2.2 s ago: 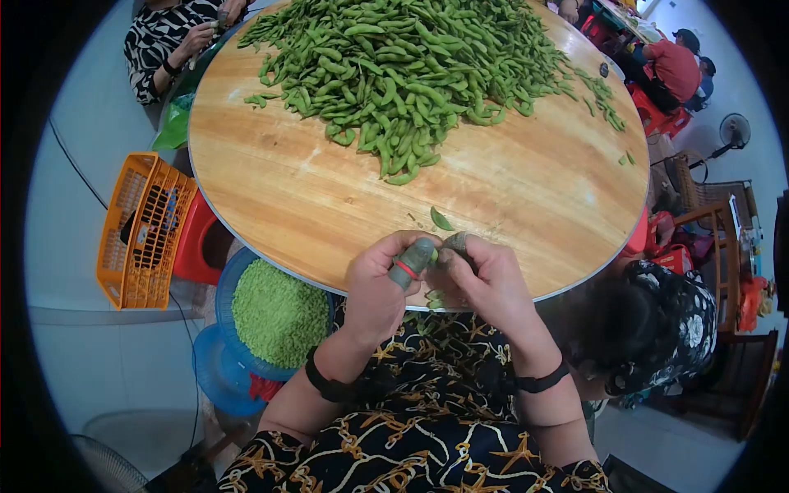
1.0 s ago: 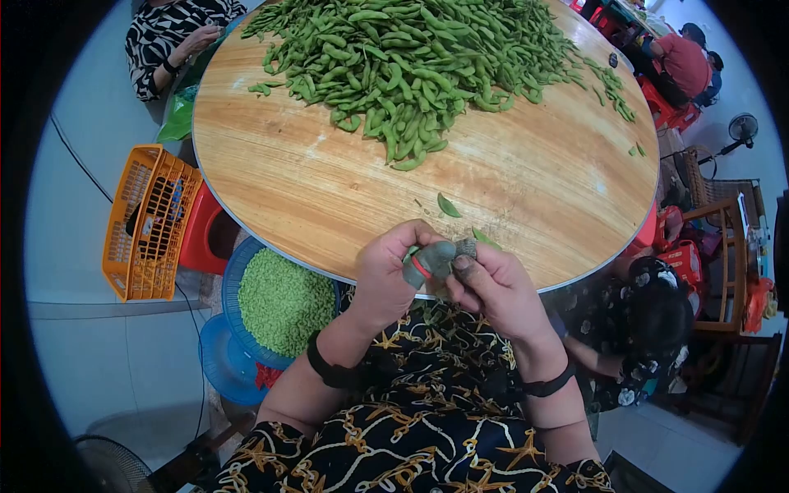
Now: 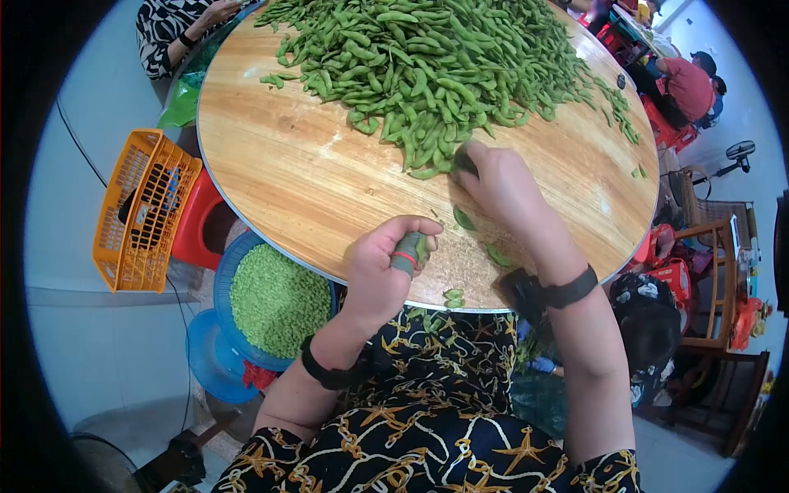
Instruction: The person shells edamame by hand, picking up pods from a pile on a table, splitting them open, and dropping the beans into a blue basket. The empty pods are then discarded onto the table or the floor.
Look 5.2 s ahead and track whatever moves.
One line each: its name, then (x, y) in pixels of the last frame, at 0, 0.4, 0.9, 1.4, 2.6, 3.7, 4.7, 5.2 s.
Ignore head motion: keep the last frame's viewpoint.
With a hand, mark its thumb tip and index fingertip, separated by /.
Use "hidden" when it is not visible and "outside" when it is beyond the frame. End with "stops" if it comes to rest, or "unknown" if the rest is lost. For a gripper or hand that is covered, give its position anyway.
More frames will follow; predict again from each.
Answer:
small dark shelling knife: (494, 250) (496, 230) (490, 298) (499, 308) (485, 247) (504, 265) (498, 301) hidden
green edamame pod: (454, 169) (463, 227) (459, 264) (467, 275) (454, 261) hidden hidden hidden
green edamame pod: hidden (452, 194) (452, 194) (452, 194) (452, 194) (452, 194) (475, 271) (462, 241)
handful of shelled beans: (422, 250) (421, 256) hidden hidden (434, 268) (436, 299) (434, 264) (427, 248)
left hand: (419, 248)/(435, 230) (459, 258)/(458, 234) (450, 253)/(454, 251) (463, 279)/(458, 263) (462, 269)/(449, 215) (455, 308)/(464, 301) (459, 261)/(456, 255) (452, 252)/(451, 235)
right hand: (465, 173)/(474, 163) (473, 234)/(474, 234) (481, 266)/(470, 290) (479, 272)/(471, 283) (461, 259)/(465, 242) (488, 303)/(488, 291) (479, 271)/(468, 289) (474, 247)/(466, 261)

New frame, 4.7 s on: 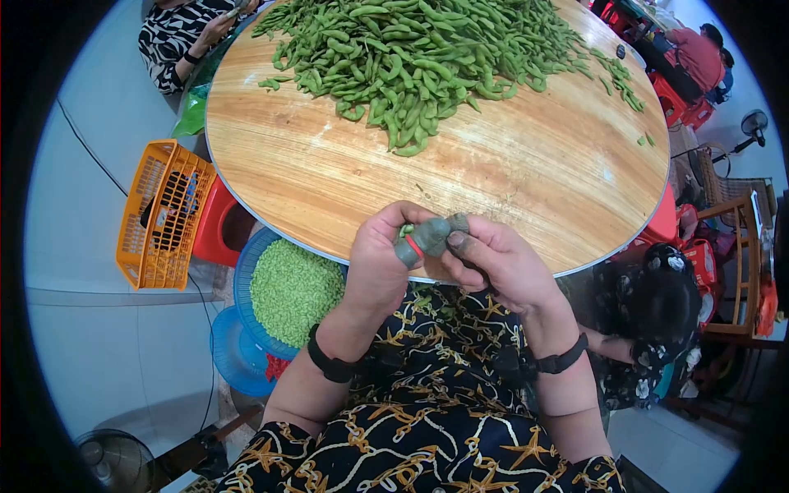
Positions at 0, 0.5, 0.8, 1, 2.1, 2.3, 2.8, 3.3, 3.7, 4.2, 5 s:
small dark shelling knife: (476, 267) hidden hidden hidden hidden (485, 243) (487, 275) (491, 289) (483, 273) (474, 254) (471, 251)
green edamame pod: (445, 234) (433, 206) hidden hidden hidden hidden hidden hidden hidden hidden hidden
green edamame pod: hidden hidden hidden (433, 132) (456, 215) (451, 220) (454, 237) (460, 262) (446, 245) (433, 231) hidden
green edamame pod: hidden hidden hidden hidden (435, 163) (435, 163) (435, 163) (435, 163) (435, 163) (435, 163) (440, 207)
handful of shelled beans: (406, 230) (402, 217) hidden hidden (424, 229) (407, 226) (415, 229) (416, 233) (416, 237) (416, 242) (399, 225)
left hand: (431, 226)/(429, 221) (428, 219)/(426, 203) (413, 211)/(422, 211) (420, 221)/(427, 223) (441, 229)/(449, 210) (437, 224)/(438, 213) (441, 230)/(439, 222) (453, 247)/(448, 249) (431, 232)/(431, 232) (449, 246)/(445, 243) (421, 236)/(423, 198)
right hand: (453, 236)/(443, 255) (450, 213)/(443, 228) (451, 98)/(457, 102) (440, 126)/(445, 122) (467, 216)/(471, 231) (469, 206)/(455, 225) (474, 242)/(463, 269) (471, 258)/(465, 271) (461, 252)/(461, 275) (454, 251)/(454, 265) (440, 193)/(431, 201)

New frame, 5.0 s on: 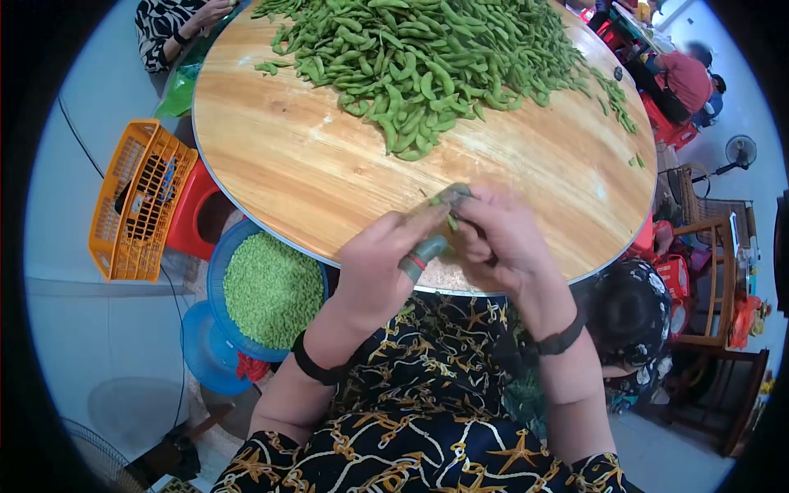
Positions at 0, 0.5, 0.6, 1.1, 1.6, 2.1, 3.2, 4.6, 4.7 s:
small dark shelling knife: (481, 263) (481, 261) (480, 261) (484, 267) (466, 203) (450, 155) (477, 268) (482, 216) (485, 228)
green edamame pod: (449, 216) (444, 221) (446, 220) (451, 236) (435, 208) (437, 241) hidden hidden hidden
green edamame pod: hidden hidden hidden hidden hidden (431, 153) (436, 221) (452, 245) (454, 254)
handful of shelled beans: (411, 233) (400, 222) (403, 222) (408, 224) (413, 225) hidden (395, 224) (415, 245) (426, 258)
left hand: (431, 244)/(437, 206) (430, 219)/(432, 211) (434, 219)/(438, 211) (433, 223)/(443, 214) (446, 225)/(443, 212) (413, 233)/(430, 216) (425, 215)/(422, 208) (448, 238)/(436, 183) (458, 256)/(462, 206)
right hand: (454, 201)/(444, 210) (473, 220)/(457, 245) (472, 224)/(459, 250) (470, 232)/(463, 246) (461, 221)/(457, 229) (434, 160)/(444, 146) (461, 232)/(449, 256) (458, 222)/(454, 225) (464, 237)/(458, 243)

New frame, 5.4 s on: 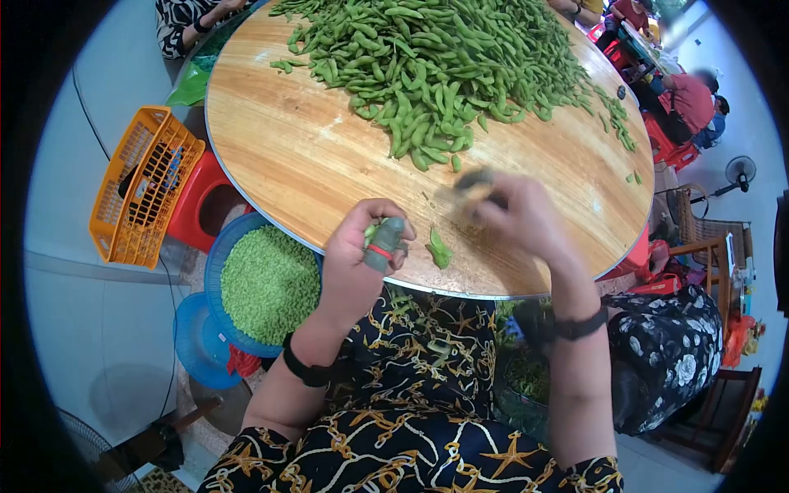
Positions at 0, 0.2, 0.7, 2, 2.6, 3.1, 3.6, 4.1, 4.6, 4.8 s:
small dark shelling knife: (493, 197) (478, 166) (476, 183) (486, 282) (489, 263) (479, 144) hidden hidden hidden hidden
green edamame pod: (456, 161) (454, 163) (448, 187) (464, 253) (461, 224) hidden hidden hidden hidden hidden
green edamame pod: hidden hidden hidden hidden hidden (480, 125) (463, 202) (447, 231) (446, 234) (451, 238)
handful of shelled beans: (372, 230) (281, 240) hidden hidden hidden hidden hidden hidden hidden hidden
left hand: (395, 235)/(393, 217) (305, 230)/(294, 212) (327, 245)/(327, 205) (455, 243)/(459, 241) (458, 243)/(458, 223) (464, 291)/(490, 264) (451, 214)/(458, 192) (453, 207)/(455, 208) (447, 205)/(453, 214) (460, 213)/(462, 224)
right hand: (471, 210)/(463, 196) (472, 173)/(464, 156) (449, 191)/(452, 182) (475, 251)/(458, 266) (474, 233)/(466, 245) (479, 151)/(490, 148) (488, 206)/(479, 213) (470, 230)/(463, 236) (473, 239)/(462, 261) (476, 239)/(464, 251)

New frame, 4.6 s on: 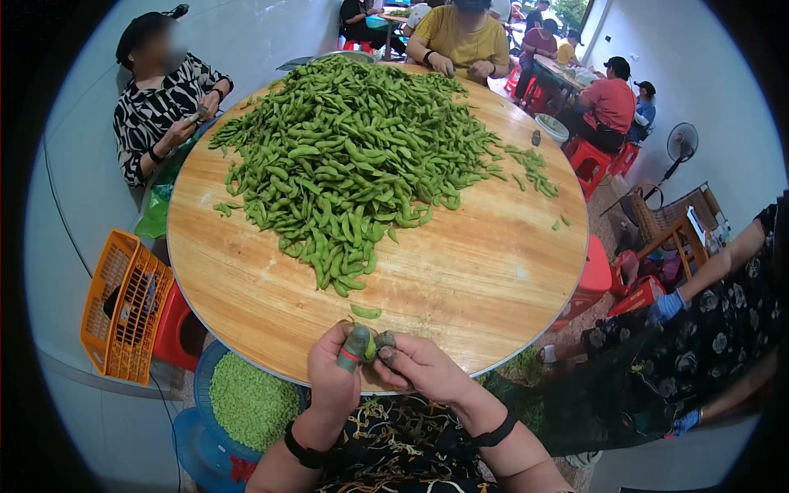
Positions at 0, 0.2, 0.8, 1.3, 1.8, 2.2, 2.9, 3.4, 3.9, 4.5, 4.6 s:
small dark shelling knife: hidden hidden hidden hidden hidden (393, 265) (435, 271) (426, 340) hidden hidden hidden
green edamame pod: (371, 346) (375, 350) (376, 333) (377, 339) (390, 354) (376, 354) hidden hidden hidden hidden hidden
green edamame pod: (366, 312) (366, 312) (366, 312) (366, 312) (366, 312) (366, 312) (366, 312) (392, 340) (375, 345) (370, 337) (371, 337)
left hand: (354, 330)/(363, 335) (362, 337)/(370, 343) (380, 341)/(380, 323) (379, 348)/(372, 300) (371, 354)/(375, 346) (304, 306)/(311, 288) (350, 339)/(366, 324) (384, 350)/(386, 337) (373, 343)/(370, 341) (389, 347)/(381, 340) (386, 347)/(381, 337)
right hand: (382, 352)/(379, 370) (385, 351)/(378, 363) (391, 333)/(398, 337) (386, 334)/(390, 328) (382, 328)/(381, 336) (377, 276)/(388, 269) (427, 279)/(431, 270) (404, 347)/(407, 340) (393, 354)/(395, 375) (396, 343)/(395, 353) (396, 344)/(392, 353)

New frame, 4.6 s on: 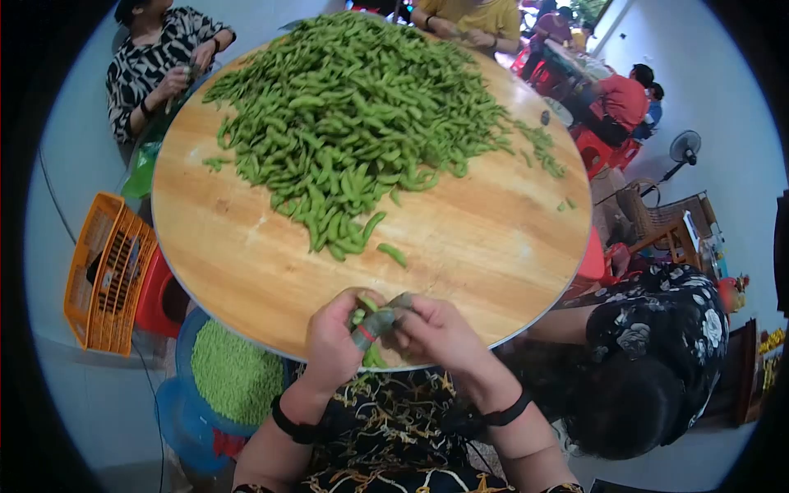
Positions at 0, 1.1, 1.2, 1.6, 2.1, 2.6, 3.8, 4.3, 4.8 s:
small dark shelling knife: hidden (431, 298) (431, 309) hidden hidden hidden (413, 352) (419, 341) (417, 326)
green edamame pod: (369, 303) (398, 304) (399, 323) (405, 332) hidden hidden hidden hidden hidden
green edamame pod: (393, 254) (393, 254) (393, 254) (386, 257) (393, 285) (389, 290) (378, 324) (386, 304) (393, 330)
left hand: (386, 316)/(381, 304) (386, 302)/(385, 294) (373, 293)/(373, 286) (380, 300)/(375, 291) (388, 304)/(388, 288) (374, 306)/(376, 282) (379, 325)/(385, 328) (384, 316)/(383, 295) (381, 326)/(391, 300)
right hand: (397, 312)/(391, 322) (409, 299)/(407, 301) (409, 317)/(408, 317) (401, 263)/(412, 261) (411, 289)/(405, 289) (399, 303)/(415, 299) (397, 326)/(386, 335) (399, 314)/(396, 329) (399, 300)/(393, 307)

